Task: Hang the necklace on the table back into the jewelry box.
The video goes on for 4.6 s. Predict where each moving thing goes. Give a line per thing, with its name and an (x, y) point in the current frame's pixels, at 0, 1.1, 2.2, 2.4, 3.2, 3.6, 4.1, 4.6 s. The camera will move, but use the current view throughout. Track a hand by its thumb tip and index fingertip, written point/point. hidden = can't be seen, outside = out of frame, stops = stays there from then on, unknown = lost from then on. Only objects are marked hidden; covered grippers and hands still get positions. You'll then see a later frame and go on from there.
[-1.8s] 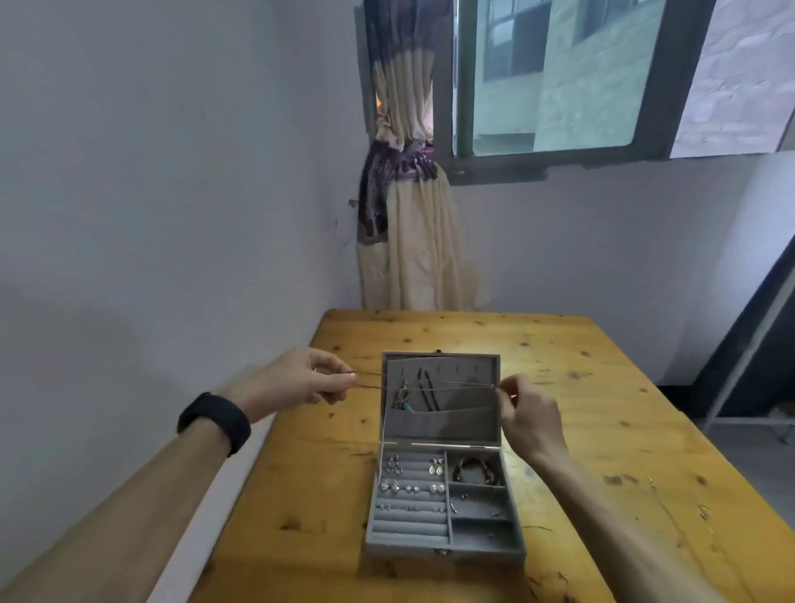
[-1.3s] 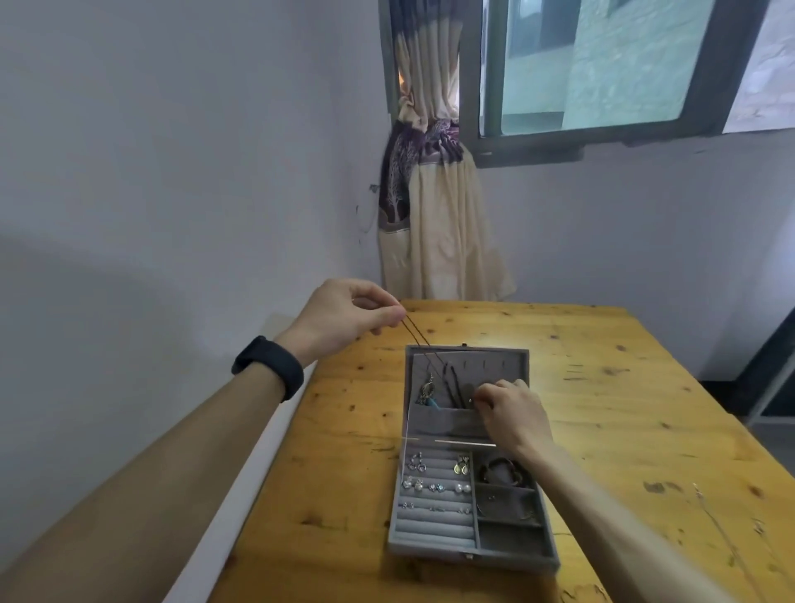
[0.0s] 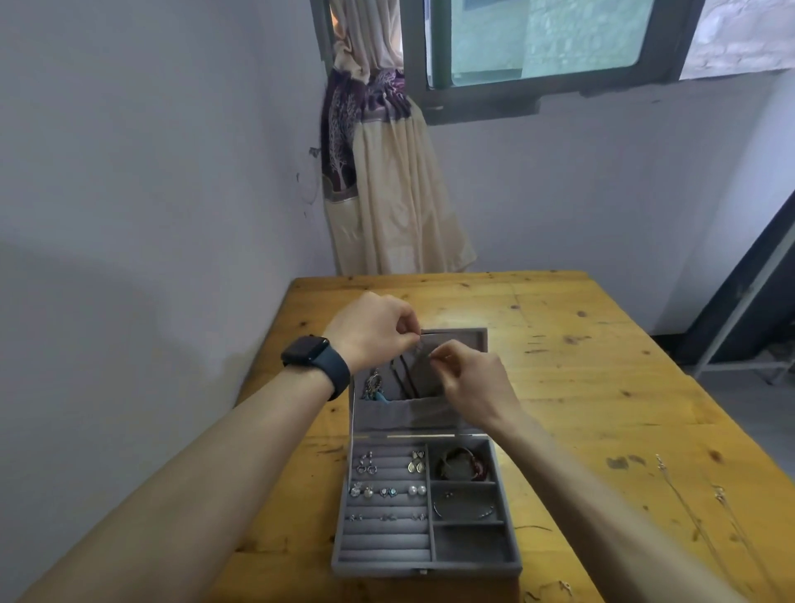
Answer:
dark cord necklace: (429, 367) (425, 325) (432, 365) (429, 363) (432, 320) (437, 328) (438, 361) (432, 363)
left hand: (418, 332)/(419, 333) (411, 297)/(406, 298) (424, 342)/(422, 341) (420, 329)/(417, 329) (412, 258)/(409, 257) (416, 261)/(413, 262) (428, 325)/(424, 325) (425, 333)/(423, 334)
right hand: (433, 362)/(429, 359) (440, 313)/(432, 306) (436, 387)/(429, 384) (446, 369)/(440, 358) (441, 355)/(449, 352) (456, 354)/(462, 365) (442, 388)/(446, 387) (447, 350)/(447, 344)

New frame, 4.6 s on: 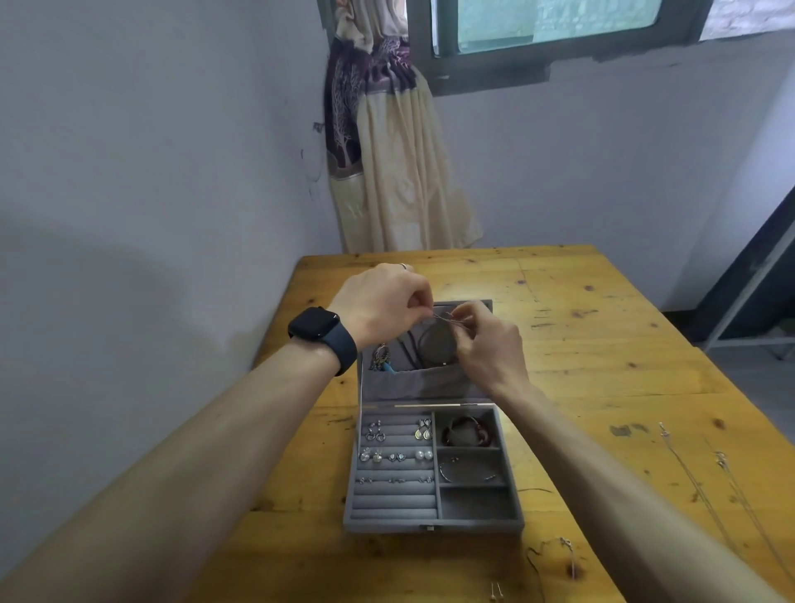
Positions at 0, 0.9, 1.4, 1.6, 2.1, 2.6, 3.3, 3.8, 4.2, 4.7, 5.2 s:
dark cord necklace: (439, 333) (445, 344) (432, 344) (431, 348) (435, 342) (425, 343) stops
left hand: (431, 304)/(429, 305) (424, 317)/(422, 318) (423, 312)/(420, 311) (429, 311)/(428, 308) (428, 316)/(418, 289) (424, 307)/(414, 295) (419, 316)/(413, 297) (418, 318)/(413, 296) (416, 319)/(414, 298) (416, 317)/(417, 294) (542, 415)/(550, 376)
right hand: (453, 322)/(453, 316) (473, 349)/(479, 356) (441, 363)/(455, 372) (427, 368)/(451, 381) (436, 332)/(441, 334) (442, 320)/(448, 329) (440, 373)/(446, 364) (428, 370)/(434, 381) (450, 374)/(451, 366) (468, 386)/(464, 371) (621, 501)/(614, 473)

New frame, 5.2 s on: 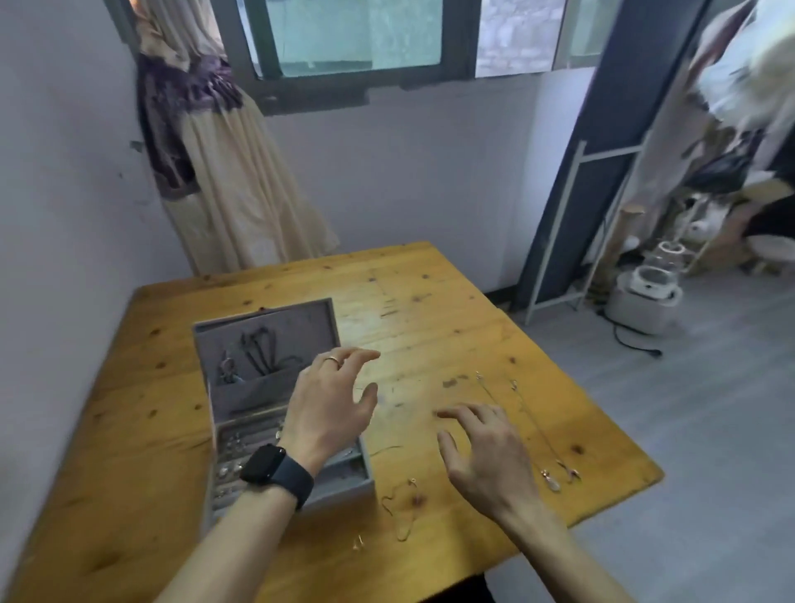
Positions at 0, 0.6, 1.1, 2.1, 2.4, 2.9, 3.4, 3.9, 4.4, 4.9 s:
silver necklace with oval pendant: (512, 423) (512, 423) (524, 452) (447, 458) (365, 439) (292, 369) (297, 303) (305, 315) (297, 335) (304, 341)
left hand: (375, 382)/(378, 350) (515, 474)/(506, 453) (536, 492)/(533, 475) (410, 480)/(411, 495) (275, 461)/(284, 463) (211, 323)/(208, 329) (269, 236)/(266, 236) (294, 257)/(291, 260) (294, 294)/(291, 297) (301, 308)/(297, 312)
right hand: (440, 433)/(436, 414) (550, 490)/(554, 485) (565, 493)/(553, 493) (500, 409)/(486, 418) (455, 403)/(442, 413) (349, 408)/(352, 407) (317, 342)/(318, 343) (312, 362)/(315, 351) (314, 360)/(317, 344) (307, 314)/(308, 319)

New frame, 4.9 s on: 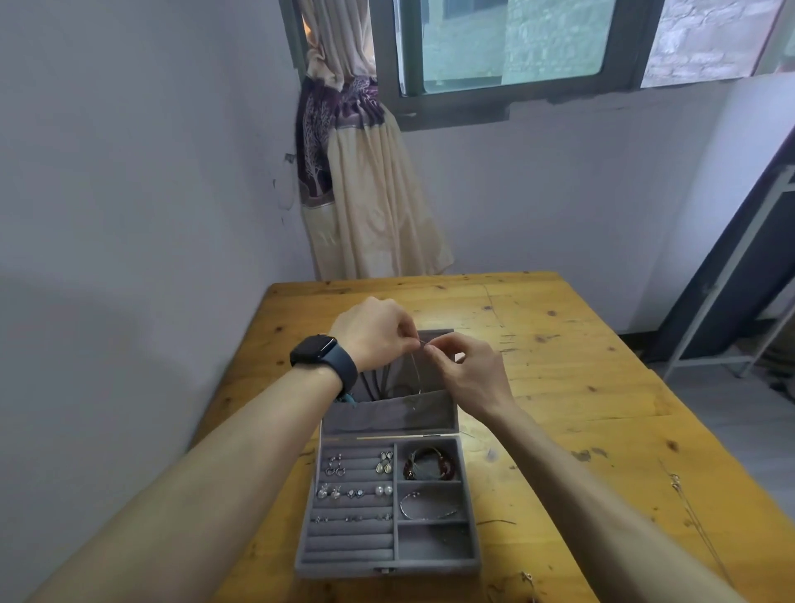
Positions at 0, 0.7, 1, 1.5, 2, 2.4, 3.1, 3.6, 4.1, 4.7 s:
left hand: (421, 337)/(416, 340) (404, 343)/(395, 342) (402, 338)/(391, 334) (399, 349)/(393, 341) (385, 356)/(393, 344) (380, 360)/(393, 344) (385, 362)/(392, 345) (392, 354)/(396, 321) (395, 359)/(400, 330) outside
right hand: (426, 345)/(425, 349) (416, 344)/(423, 353) (414, 350)/(420, 357) (416, 389)/(422, 392) (411, 400)/(425, 408) (412, 382)/(412, 384) (420, 413)/(414, 393) (416, 415)/(413, 395) (425, 425)/(423, 400) outside

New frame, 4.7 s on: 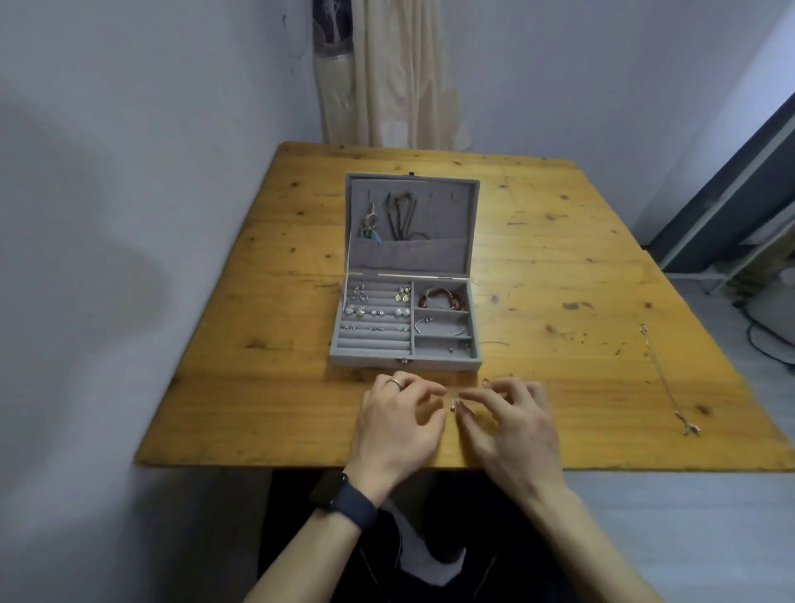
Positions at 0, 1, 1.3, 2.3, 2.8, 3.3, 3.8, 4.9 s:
silver necklace with fishtail pendant: (665, 382) (665, 382) (665, 382) (665, 382) (665, 382) (665, 382) (665, 382) (630, 324)
small pearl earring: (452, 405) (513, 341) (580, 276) (632, 268) stops
small pearl earring: (458, 404) (542, 377) (616, 305) (635, 271) stops
left hand: (445, 408)/(443, 392) (512, 337)/(511, 337) (580, 269)/(580, 274) (636, 257)/(633, 260) (634, 260)/(627, 261) (629, 261)/(628, 259) (642, 309)/(662, 299) (569, 292)/(587, 288)
right hand: (462, 411)/(464, 397) (542, 385)/(545, 377) (620, 304)/(617, 305) (637, 267)/(637, 270) (638, 268)/(639, 270) (641, 270)/(639, 271) (692, 327)/(703, 318) (688, 344)/(684, 345)

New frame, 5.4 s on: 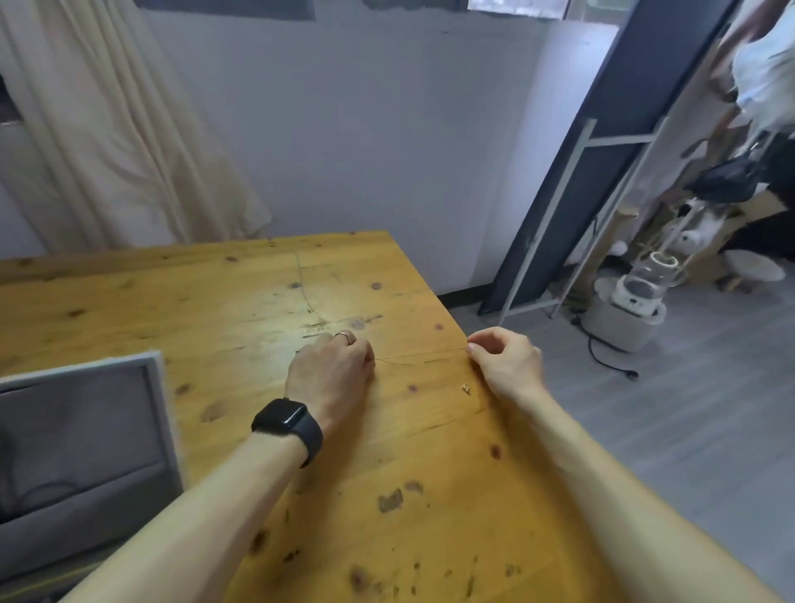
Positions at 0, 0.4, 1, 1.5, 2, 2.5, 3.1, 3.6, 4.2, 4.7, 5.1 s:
thin chain bracelet: outside outside outside outside outside outside outside (510, 430) (492, 427) (506, 421) (497, 424)
left hand: (371, 348)/(370, 349) (365, 346)/(365, 345) (344, 382)/(358, 337) outside outside outside outside (408, 506)/(396, 447) (431, 492)/(426, 433) (496, 456)/(492, 430) (488, 446)/(481, 421)
right hand: (471, 340)/(467, 339) (459, 330)/(457, 328) (467, 336)/(465, 325) outside outside outside outside (499, 409)/(503, 415) (510, 406)/(516, 413) (521, 402)/(524, 406) (520, 432)/(512, 420)

